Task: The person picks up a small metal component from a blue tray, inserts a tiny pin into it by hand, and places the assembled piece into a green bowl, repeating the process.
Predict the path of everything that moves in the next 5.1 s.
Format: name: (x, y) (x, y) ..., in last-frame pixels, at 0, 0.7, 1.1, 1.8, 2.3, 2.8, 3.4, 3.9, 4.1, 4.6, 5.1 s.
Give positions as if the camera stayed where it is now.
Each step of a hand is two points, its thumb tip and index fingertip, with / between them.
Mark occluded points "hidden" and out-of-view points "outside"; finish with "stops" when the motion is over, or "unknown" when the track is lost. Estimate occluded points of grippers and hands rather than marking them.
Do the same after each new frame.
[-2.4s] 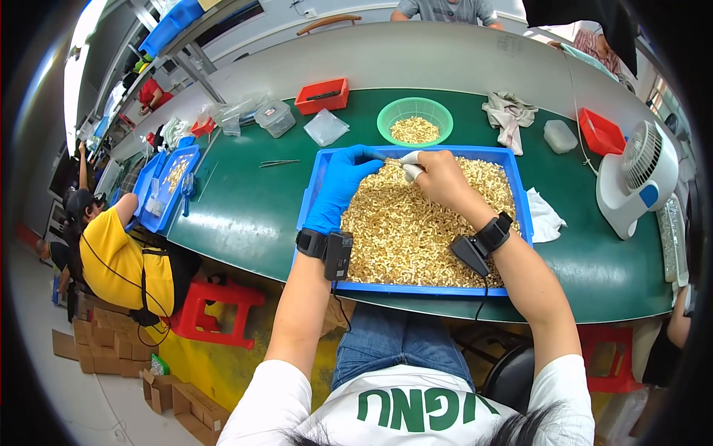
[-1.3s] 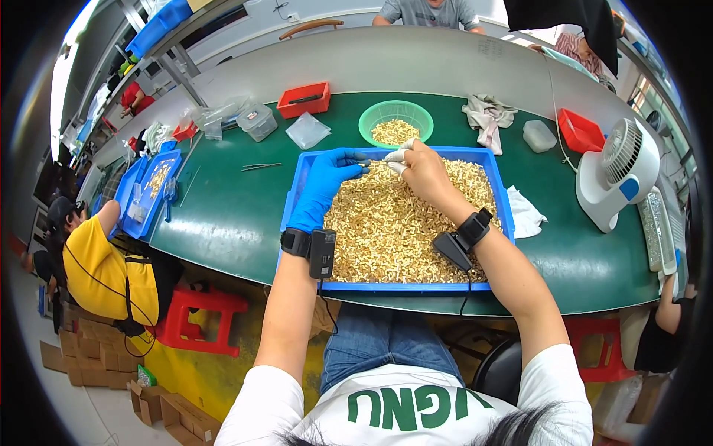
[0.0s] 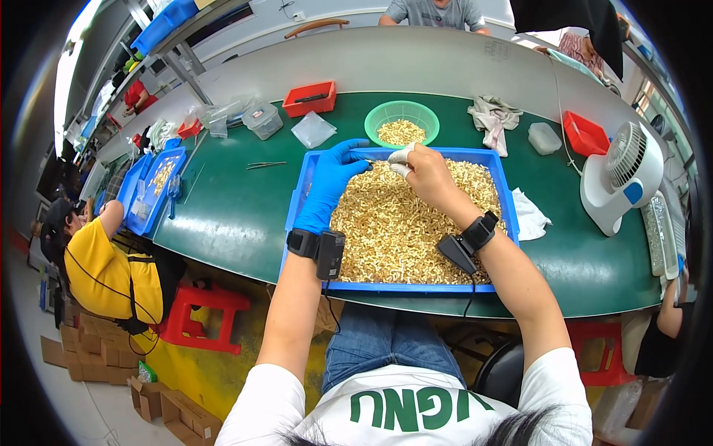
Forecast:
left hand: (368, 161)/(367, 142) (366, 155)/(366, 140) (364, 156)/(364, 142) (374, 153)/(372, 139) (373, 155)/(377, 159) (366, 153)/(371, 159) (363, 154)/(363, 160) (366, 156)/(371, 163) (373, 164)/(375, 164) (367, 170)/(368, 165) (361, 156)/(368, 155)
right hand: (397, 166)/(396, 160) (392, 164)/(392, 158) (392, 167)/(393, 161) (390, 168)/(392, 163) (386, 167)/(386, 160) (386, 169)/(386, 162) (382, 181)/(385, 185) (401, 158)/(397, 156) (393, 170)/(389, 171) (391, 171)/(387, 167) (393, 167)/(388, 161)

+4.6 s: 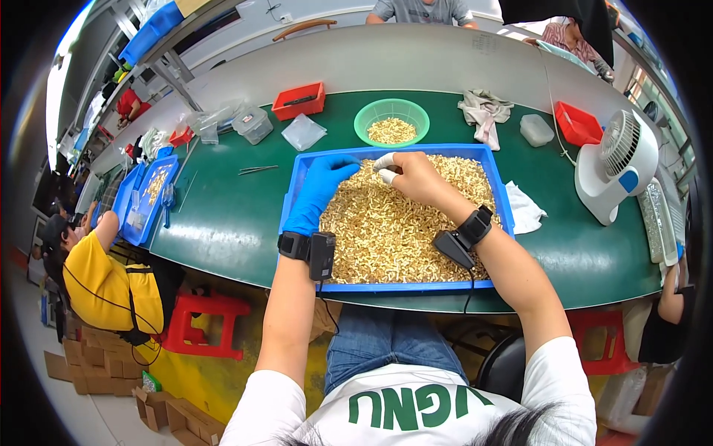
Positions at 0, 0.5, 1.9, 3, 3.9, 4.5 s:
small gold metal component: (361, 163) (358, 160) (362, 158) (374, 151) hidden hidden
left hand: (359, 170)/(360, 165) (352, 156)/(359, 156) (358, 157)/(368, 153) (360, 195)/(362, 186) (358, 165)/(361, 150) (360, 159)/(356, 136)
right hand: (382, 170)/(379, 167) (384, 166)/(379, 161) (381, 163)/(377, 159) (384, 155)/(376, 152) (383, 165)/(377, 156) (386, 158)/(378, 139)

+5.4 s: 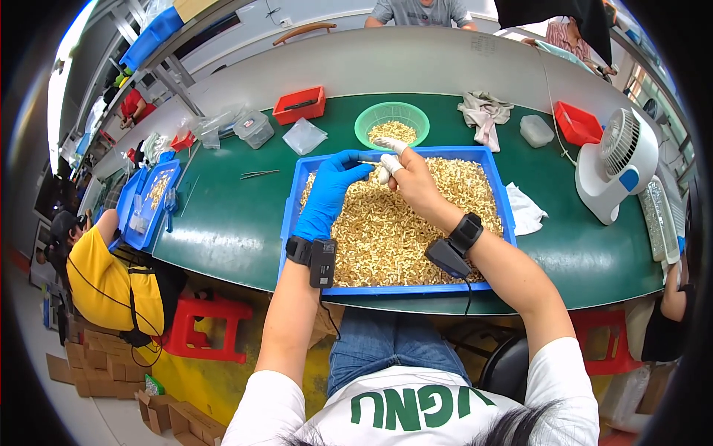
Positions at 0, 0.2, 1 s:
left hand: (371, 160)/(374, 158) (358, 157)/(364, 158) (350, 156)/(354, 162)
right hand: (384, 158)/(378, 141) (387, 155)/(381, 139) (389, 135)/(389, 135)

